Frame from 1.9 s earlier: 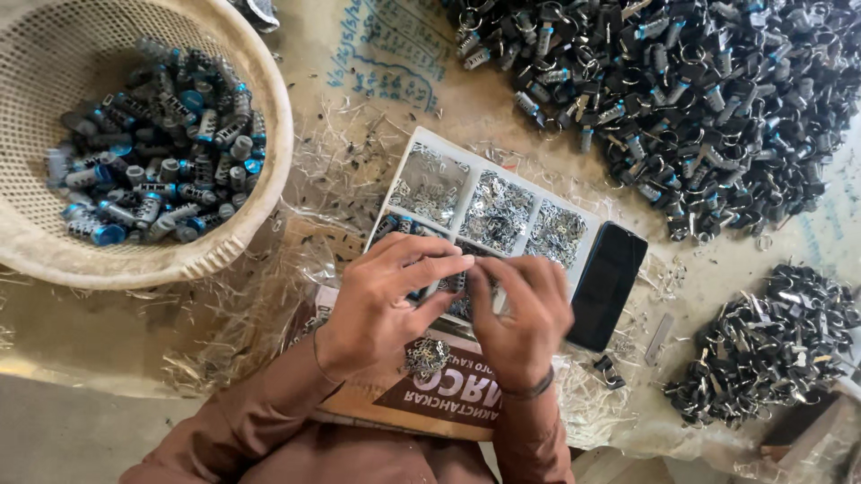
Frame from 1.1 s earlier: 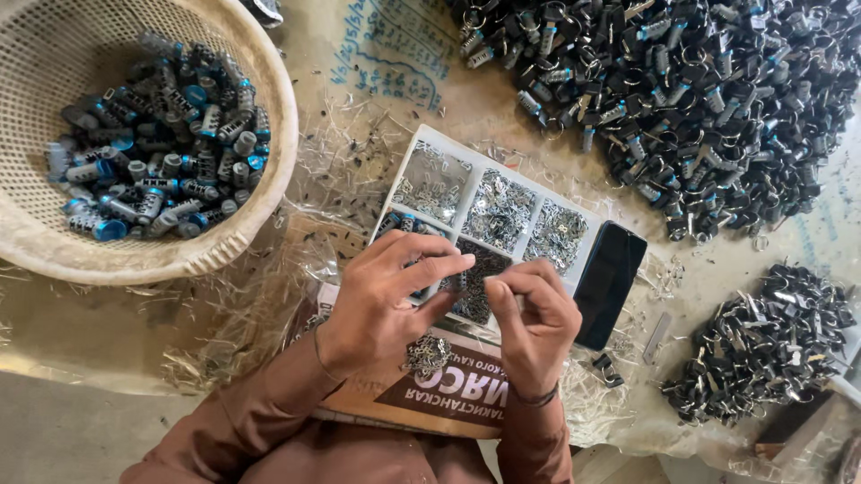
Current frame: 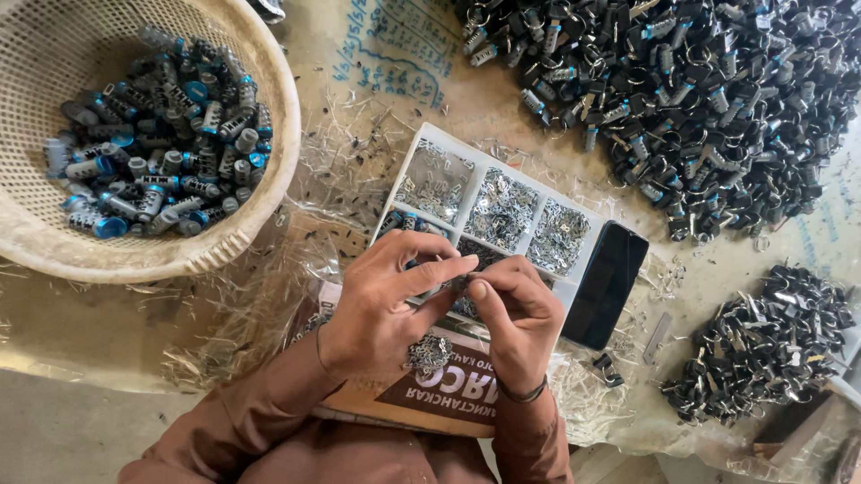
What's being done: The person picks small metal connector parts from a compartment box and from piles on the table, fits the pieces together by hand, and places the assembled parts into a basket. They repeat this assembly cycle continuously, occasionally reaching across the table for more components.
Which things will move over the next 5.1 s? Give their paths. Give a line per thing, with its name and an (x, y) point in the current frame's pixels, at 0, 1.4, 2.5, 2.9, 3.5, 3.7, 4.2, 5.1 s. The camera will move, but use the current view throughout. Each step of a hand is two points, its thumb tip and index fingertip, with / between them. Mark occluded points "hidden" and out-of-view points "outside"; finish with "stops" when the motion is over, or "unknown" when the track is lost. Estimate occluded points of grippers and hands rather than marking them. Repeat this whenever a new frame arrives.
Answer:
small grey lock cylinder with blue cap: (457, 282) (453, 281) (455, 281) (455, 281) (454, 291) (451, 301) (442, 329) (329, 378)
left hand: (449, 294)/(470, 259) (451, 294)/(468, 257) (451, 289)/(463, 258) (453, 289)/(466, 258) (446, 294)/(473, 264) (429, 311)/(456, 280) (438, 341)/(449, 302) (346, 388)/(331, 361)
right hand: (477, 286)/(474, 283) (477, 285)/(477, 284) (477, 260)/(482, 251) (473, 283)/(484, 272) (461, 298)/(469, 290) (447, 310)/(463, 298) (494, 364)/(482, 337) (397, 417)/(434, 376)

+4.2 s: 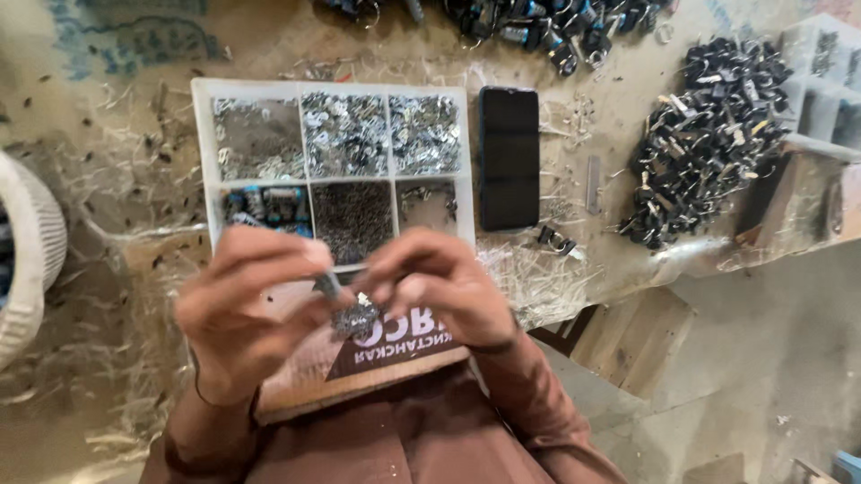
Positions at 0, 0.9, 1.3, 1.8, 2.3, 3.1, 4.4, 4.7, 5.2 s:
small grey lock cylinder with blue cap: (328, 285) (234, 388) (305, 382) (381, 392) (383, 384) (357, 384) (392, 375) (398, 374) (242, 401)
left hand: (338, 297)/(315, 256) (266, 387)/(219, 374) (318, 390)/(295, 367) (377, 405)/(379, 375) (381, 399)/(378, 368) (365, 389)/(352, 363) (378, 390)/(386, 361) (383, 391)/(385, 367) (259, 406)/(221, 386)
right hand: (398, 293)/(383, 271) (370, 379)/(382, 326) (399, 370)/(397, 357) (417, 369)/(426, 367) (405, 376)/(394, 376) (397, 422)/(388, 409) (417, 359)/(419, 350) (422, 368)/(426, 348) (320, 390)/(310, 351)

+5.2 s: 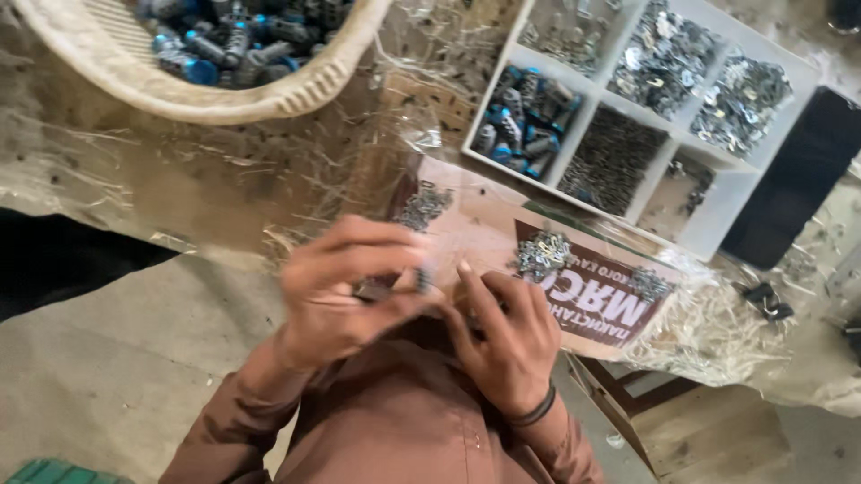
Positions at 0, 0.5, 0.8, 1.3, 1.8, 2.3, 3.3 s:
small grey lock cylinder with blue cap: (421, 280) (415, 277) (481, 316) (499, 327) (430, 288) (455, 314) (515, 325)
left hand: (426, 293)/(418, 254) (418, 290)/(410, 255) (471, 332)/(484, 295) (486, 339)/(506, 301) (432, 304)/(428, 266) (458, 331)/(456, 293) (512, 339)/(525, 309)
right hand: (452, 311)/(472, 270) (473, 322)/(463, 306) (521, 304)/(547, 292) (509, 322)/(522, 318) (456, 293)/(485, 258) (483, 361)/(489, 350) (519, 329)/(535, 310)

